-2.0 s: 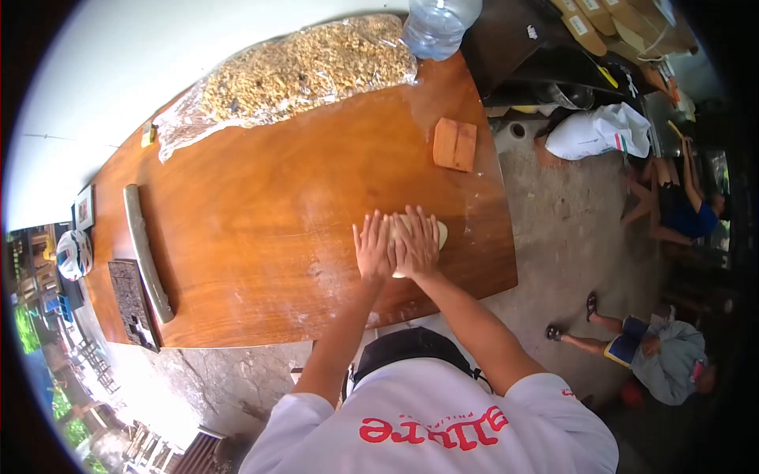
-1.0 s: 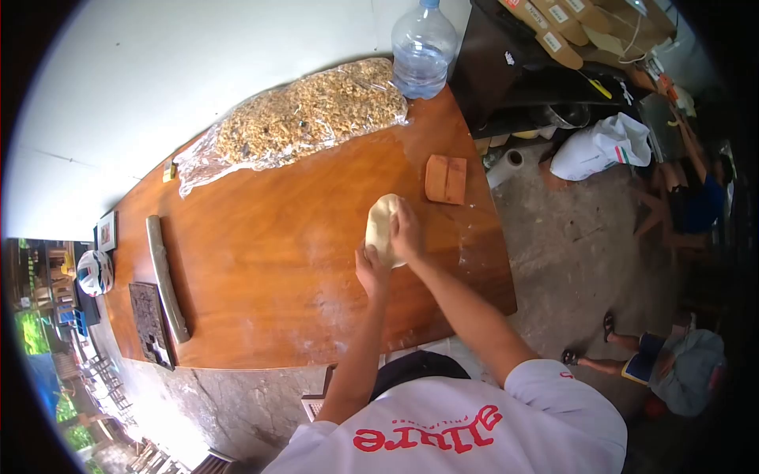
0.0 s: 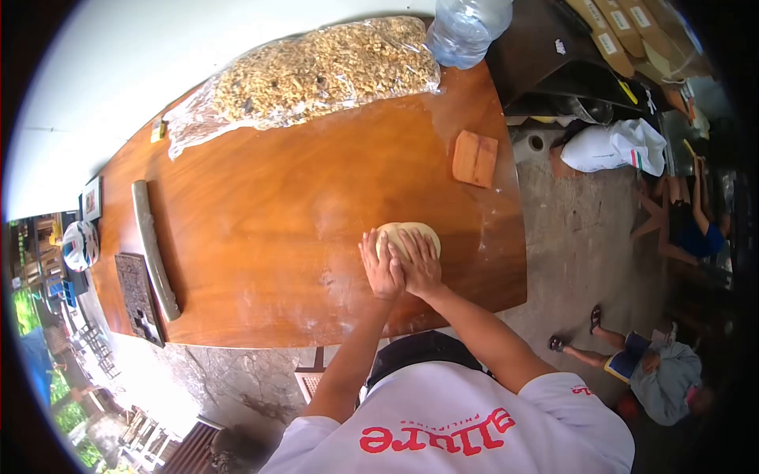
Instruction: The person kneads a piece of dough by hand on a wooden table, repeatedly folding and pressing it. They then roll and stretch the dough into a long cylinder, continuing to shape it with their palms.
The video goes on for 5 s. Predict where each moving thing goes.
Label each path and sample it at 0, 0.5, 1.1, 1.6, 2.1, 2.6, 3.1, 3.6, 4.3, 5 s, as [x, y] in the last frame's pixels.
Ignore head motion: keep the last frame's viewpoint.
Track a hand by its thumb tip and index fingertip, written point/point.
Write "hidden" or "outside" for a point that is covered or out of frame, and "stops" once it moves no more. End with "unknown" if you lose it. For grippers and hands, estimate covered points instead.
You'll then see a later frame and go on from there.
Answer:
pale dough ball: [408, 245] [408, 189] [410, 234] [406, 225] [404, 228] [411, 232] [399, 194] [386, 230] [391, 244] [405, 235]
left hand: [395, 256]/[382, 232] [385, 167]/[371, 156] [389, 209]/[379, 188] [411, 209]/[393, 200] [382, 184]/[377, 187] [394, 235]/[385, 209] [376, 175]/[362, 166] [376, 250]/[363, 254] [344, 232]/[344, 230] [402, 221]/[399, 197]
right hand: [394, 262]/[390, 242] [395, 146]/[380, 146] [397, 271]/[404, 252] [384, 260]/[402, 227] [447, 173]/[442, 176] [396, 236]/[398, 212] [374, 167]/[369, 156] [389, 203]/[387, 189] [373, 220]/[383, 227] [411, 230]/[409, 242]

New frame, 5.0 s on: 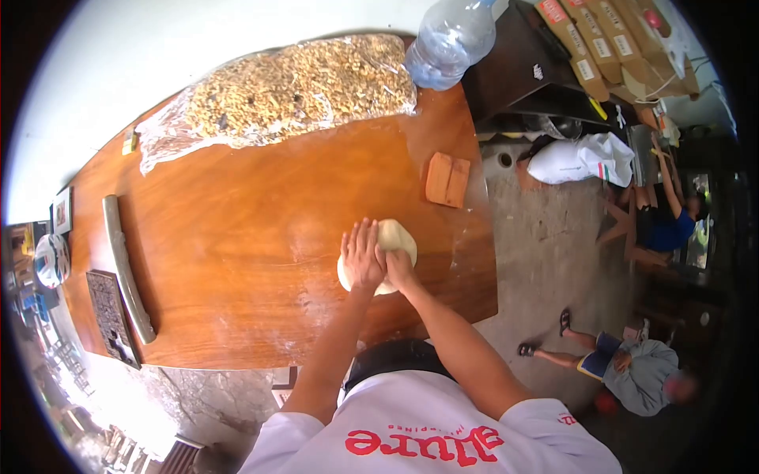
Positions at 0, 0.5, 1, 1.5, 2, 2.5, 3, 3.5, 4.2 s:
pale dough ball: [379, 256] [375, 225] [364, 263] [369, 264] [374, 271] [375, 231] [372, 240] [365, 235] [378, 254]
left hand: [378, 244]/[374, 221] [360, 207]/[348, 193] [359, 283]/[350, 280] [319, 328]/[320, 323] [361, 259]/[363, 275] [348, 189]/[347, 211] [359, 229]/[353, 240] [333, 241]/[338, 250] [367, 247]/[351, 243]
right hand: [385, 251]/[383, 262] [383, 190]/[388, 203] [365, 268]/[377, 237] [367, 206]/[378, 220] [369, 281]/[378, 289] [355, 217]/[350, 229] [450, 286]/[461, 297] [357, 236]/[363, 243] [398, 242]/[402, 221]

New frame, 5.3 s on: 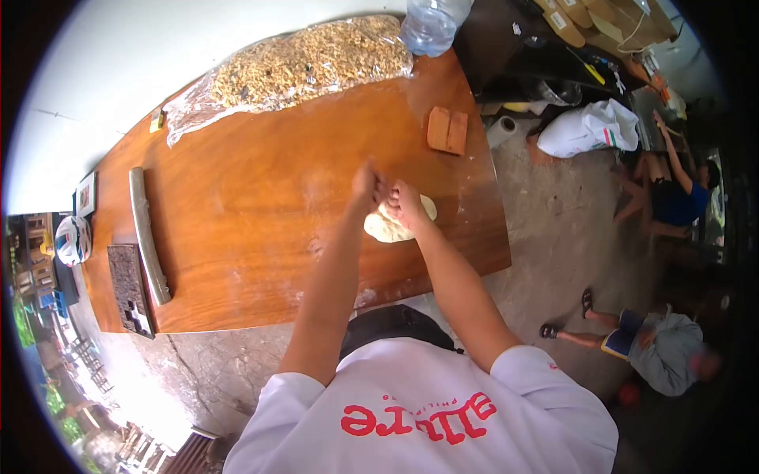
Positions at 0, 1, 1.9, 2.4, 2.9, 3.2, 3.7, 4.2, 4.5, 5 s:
pale dough ball: [400, 218] [402, 190] [408, 186] [406, 188] [407, 187] [407, 185] [405, 187] [395, 187] [400, 194] [408, 186]
left hand: [373, 162]/[376, 184] [378, 158]/[375, 178] [402, 158]/[395, 181] [388, 167]/[380, 193] [404, 154]/[399, 185] [401, 158]/[398, 182] [417, 229]/[407, 195] [366, 191]/[360, 187] [390, 152]/[386, 151] [393, 173]/[394, 165]
right hand: [394, 182]/[401, 193] [418, 174]/[429, 185] [432, 171]/[438, 184] [397, 190]/[400, 202] [404, 168]/[404, 180] [407, 161]/[408, 175] [419, 192]/[442, 178] [383, 183]/[398, 183] [398, 161]/[401, 152] [397, 183]/[397, 170]

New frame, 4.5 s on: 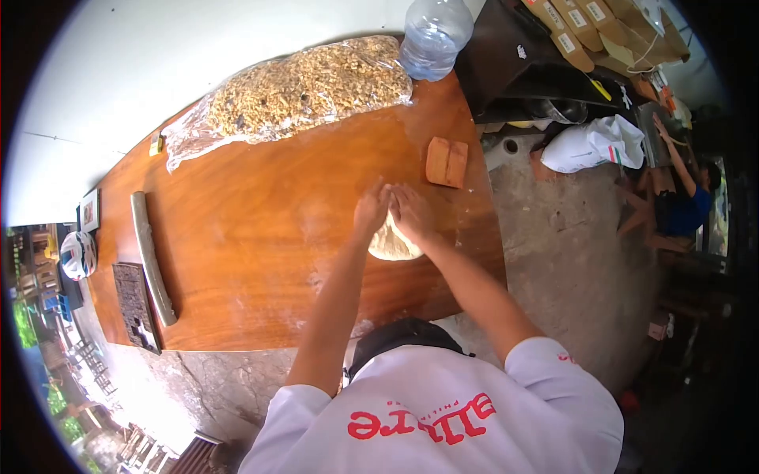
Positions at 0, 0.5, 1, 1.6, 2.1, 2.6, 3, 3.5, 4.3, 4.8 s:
pale dough ball: [396, 232] [404, 226] [406, 209] [396, 261] [389, 277] [389, 288] [391, 255] [392, 227] [381, 270] [392, 294]
left hand: [386, 190]/[383, 187] [390, 210]/[390, 201] [388, 199]/[376, 188] [389, 262]/[385, 259] [360, 254]/[356, 248] [388, 289]/[387, 273] [393, 236]/[388, 217] [383, 202]/[378, 193] [338, 250]/[337, 251] [391, 290]/[390, 266]
right hand: [395, 198]/[398, 188] [393, 222]/[394, 208] [405, 183]/[403, 176] [398, 236]/[402, 220] [385, 288]/[395, 267] [388, 284]/[390, 266] [396, 230]/[399, 213] [417, 179]/[416, 178] [380, 210]/[386, 212] [391, 286]/[396, 265]

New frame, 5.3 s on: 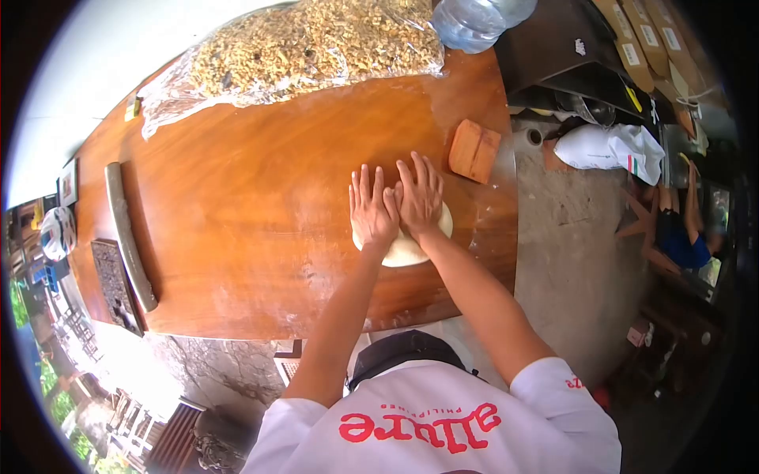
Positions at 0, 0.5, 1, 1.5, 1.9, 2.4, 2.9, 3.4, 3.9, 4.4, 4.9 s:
pale dough ball: [403, 231] [399, 260] [398, 277] [412, 287] [414, 228] [420, 236] [396, 256] [401, 274] [404, 227] [413, 234] [411, 254]
left hand: [388, 192]/[378, 171] [388, 271]/[373, 269] [371, 233]/[374, 234] [417, 288]/[417, 263] [402, 176]/[388, 150] [415, 237]/[394, 222] [330, 296]/[336, 292] [389, 268]/[383, 242] [383, 201]/[378, 176] [413, 245]/[383, 240] [352, 270]/[349, 263]
right hand: [397, 185]/[401, 164] [407, 236]/[406, 221] [390, 234]/[392, 233] [411, 288]/[417, 263] [411, 184]/[415, 161] [441, 213]/[445, 195] [368, 267]/[379, 242] [389, 268]/[402, 245] [392, 194]/[396, 166] [426, 176]/[422, 170] [409, 270]/[419, 256]

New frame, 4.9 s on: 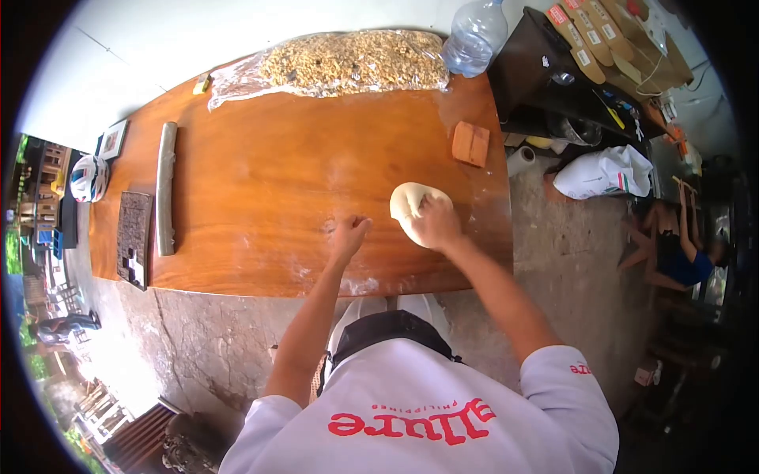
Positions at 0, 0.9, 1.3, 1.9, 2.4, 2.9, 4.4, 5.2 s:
pale dough ball: [420, 213] [433, 195] [441, 179] [410, 218] [418, 221] [419, 185] [413, 236] [424, 191]
left hand: [370, 218]/[366, 219] [414, 164]/[411, 150] [430, 167]/[419, 152] [372, 230]/[363, 228] [410, 208]/[408, 189] [397, 159]/[392, 144] [412, 248]/[414, 227] [419, 186]/[398, 178]
right hand: [417, 222]/[426, 215] [422, 178]/[428, 162] [440, 149]/[435, 149] [403, 223]/[411, 206] [403, 218]/[408, 204] [401, 163]/[404, 147] [413, 240]/[416, 223] [444, 165]/[445, 159]

